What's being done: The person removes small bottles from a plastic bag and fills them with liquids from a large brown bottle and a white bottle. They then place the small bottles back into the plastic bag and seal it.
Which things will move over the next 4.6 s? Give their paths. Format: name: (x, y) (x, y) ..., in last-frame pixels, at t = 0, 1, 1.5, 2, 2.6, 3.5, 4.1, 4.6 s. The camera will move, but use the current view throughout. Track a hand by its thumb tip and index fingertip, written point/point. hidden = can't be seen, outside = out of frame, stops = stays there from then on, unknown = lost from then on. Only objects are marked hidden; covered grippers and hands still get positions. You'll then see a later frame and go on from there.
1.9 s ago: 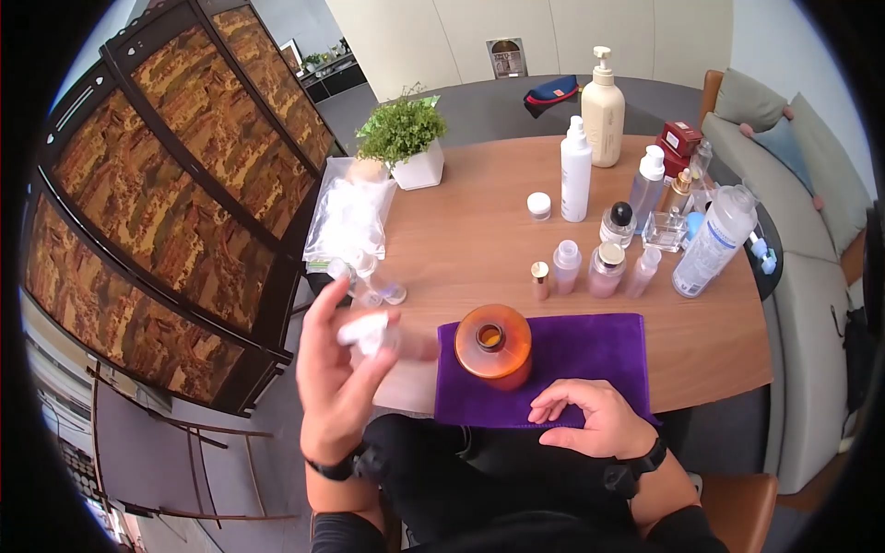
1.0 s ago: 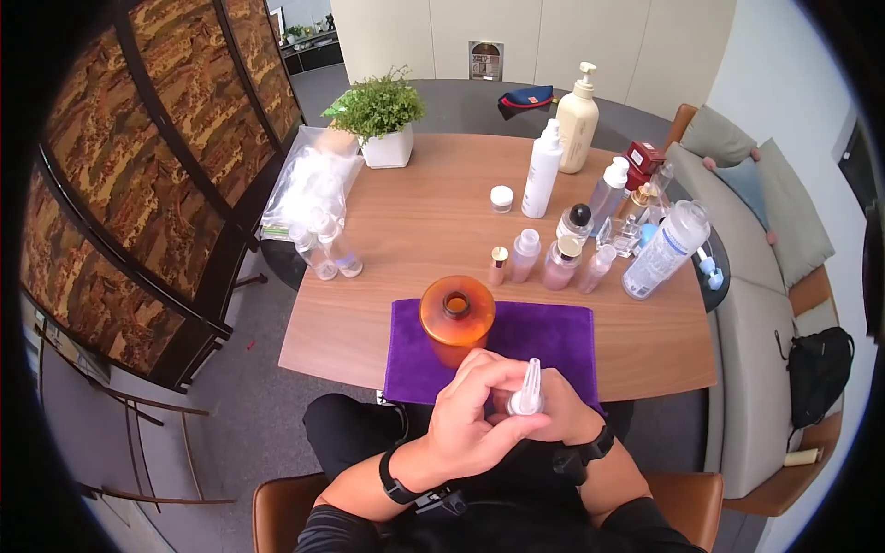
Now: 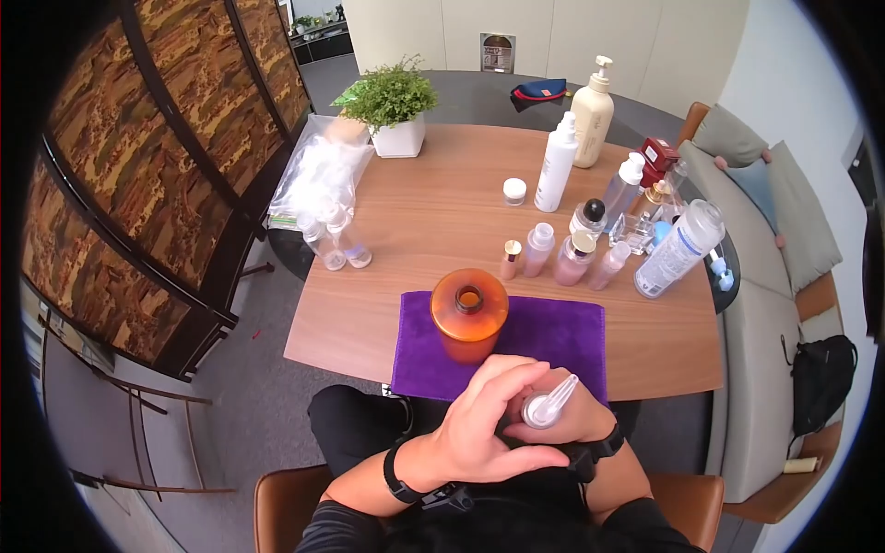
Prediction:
small clear plastic pump bottle: (534, 411) (528, 409) (529, 407) (538, 406) (542, 407) (543, 363) (559, 324) (551, 323)
white pump head with dip tube: (548, 405) (467, 421) (440, 419) (325, 349) (408, 339) (423, 310) (435, 285) (435, 285)
left hand: (557, 444)/(541, 358) (527, 449)/(507, 392) (496, 446)/(458, 388) (342, 356)/(320, 332) (424, 349)/(400, 320) (488, 372)/(469, 277) (486, 372)/(462, 285) (485, 371)/(456, 284)
right hand: (506, 434)/(505, 407) (500, 435)/(507, 407) (498, 435)/(507, 407) (502, 430)/(513, 409) (504, 433)/(516, 411) (516, 396)/(526, 359) (538, 364)/(543, 297) (541, 363)/(530, 290)

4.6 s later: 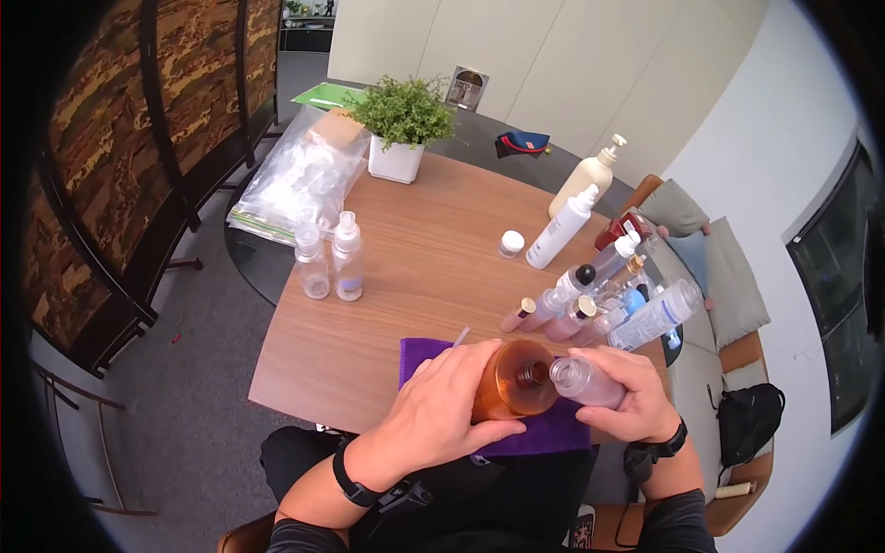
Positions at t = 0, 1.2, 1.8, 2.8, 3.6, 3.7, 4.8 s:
right hand: (574, 417)/(571, 352) (579, 415)/(573, 349) (583, 413)/(576, 350) (592, 412)/(580, 353) stops

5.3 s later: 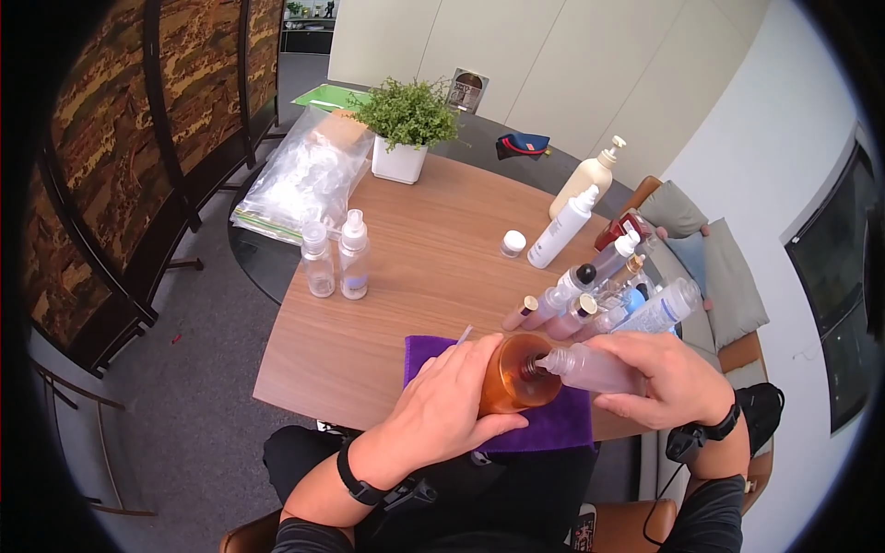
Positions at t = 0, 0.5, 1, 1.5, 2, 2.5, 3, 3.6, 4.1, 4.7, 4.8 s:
right hand: (601, 406)/(587, 348) (600, 408)/(588, 349) (602, 408)/(589, 350) (605, 406)/(590, 349) (608, 406)/(591, 350) (613, 404)/(594, 352) (620, 394)/(605, 351) (621, 387)/(598, 340) (626, 386)/(603, 338) (622, 391)/(601, 342) (620, 395)/(599, 344)

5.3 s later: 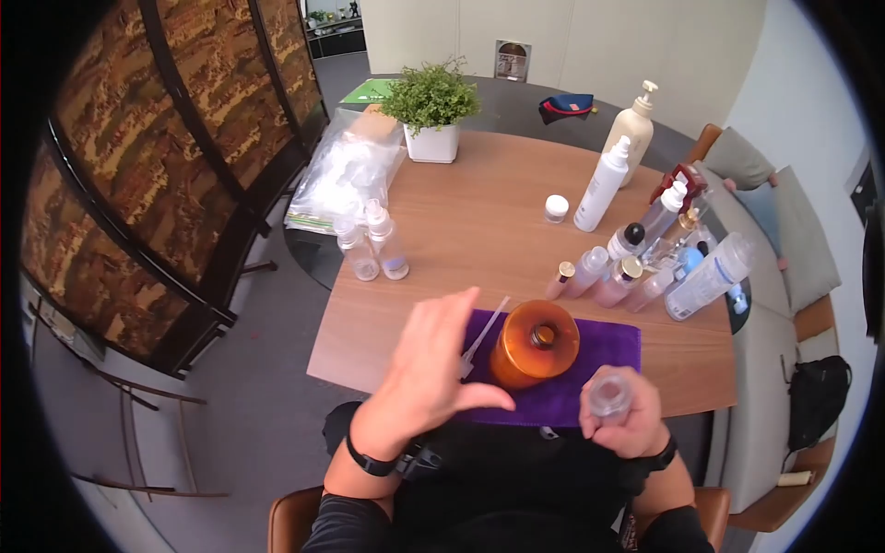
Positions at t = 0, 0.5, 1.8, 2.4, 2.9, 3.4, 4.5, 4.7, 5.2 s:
small clear plastic pump bottle: (608, 400) (567, 402) (545, 430) (552, 430) (563, 427) (562, 446) (435, 259) stops
white pump head with dip tube: (467, 359) (456, 359) (554, 441) (573, 441) (566, 446) (540, 459) (435, 220) stops
left hand: (508, 394)/(477, 290) (471, 378)/(462, 351) (568, 479)/(569, 414) (568, 483)/(594, 428) (578, 464)/(612, 401) (560, 476)/(555, 373) (438, 261)/(433, 181) (435, 257)/(432, 179) (440, 246)/(436, 164)
right hand: (588, 439)/(588, 385) (565, 436)/(561, 393) (559, 455)/(548, 407) (563, 458)/(553, 410) (562, 460)/(552, 409) (570, 486)/(551, 399) (558, 457)/(549, 411) (558, 455)/(547, 411) (560, 449)/(552, 415)

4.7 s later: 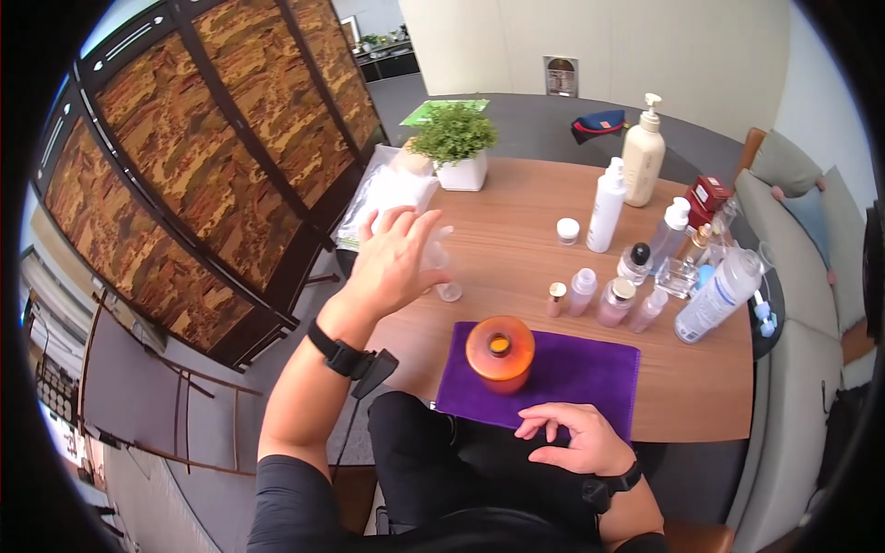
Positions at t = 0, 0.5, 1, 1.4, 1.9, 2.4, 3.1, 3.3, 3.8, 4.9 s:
small pinkish glass vial: (556, 306) (556, 306) (556, 306) (550, 310) (540, 413) (548, 434) (539, 443) hidden hidden (557, 416)
small gold vial cap: (557, 290) (557, 290) (557, 290) (563, 339) (567, 410) (558, 427) (538, 437) (539, 438) (542, 441) (452, 319)
left hand: (442, 277)/(435, 213) (440, 268)/(428, 204) (438, 357)/(457, 341) (435, 350)/(454, 343) (494, 432)/(480, 400) (535, 448)/(523, 429) (546, 464)/(550, 411) (541, 466)/(560, 424) (549, 457)/(556, 423) (466, 327)/(455, 305)
right hand: (526, 458)/(519, 416) (529, 453)/(525, 420) (570, 311)/(565, 281) (554, 314)/(551, 288) (556, 423)/(571, 371) (528, 443)/(528, 417) (521, 454)/(528, 429) (520, 455)/(527, 430) (521, 454)/(529, 434) (538, 432)/(540, 398)

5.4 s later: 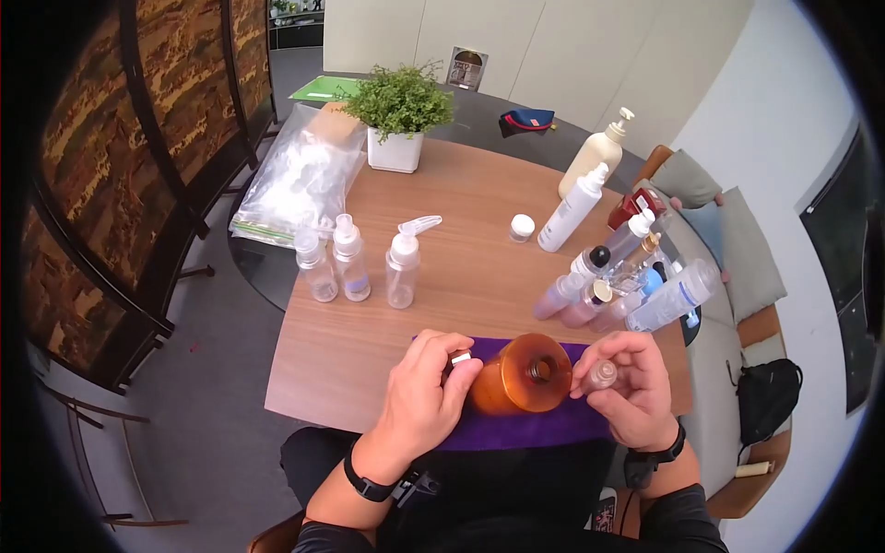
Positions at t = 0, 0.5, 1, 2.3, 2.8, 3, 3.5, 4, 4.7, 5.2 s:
small pinkish glass vial: (597, 377) (591, 363) (585, 360) (579, 361) (573, 362) (569, 363) (560, 364) (560, 365) (582, 364) (547, 446)
small gold vial cap: (460, 358) (460, 361) (461, 361) (459, 360) (459, 359) (459, 359) (459, 359) (459, 359) (453, 358) (503, 464)
right hand: (585, 402)/(597, 348) (577, 387)/(583, 348) (582, 378)/(575, 344) (587, 375)/(567, 349) (588, 373)/(561, 350) (588, 374)/(560, 351) (595, 371)/(556, 352) (599, 371)/(559, 353) (589, 375)/(581, 344) (552, 454)/(552, 428)

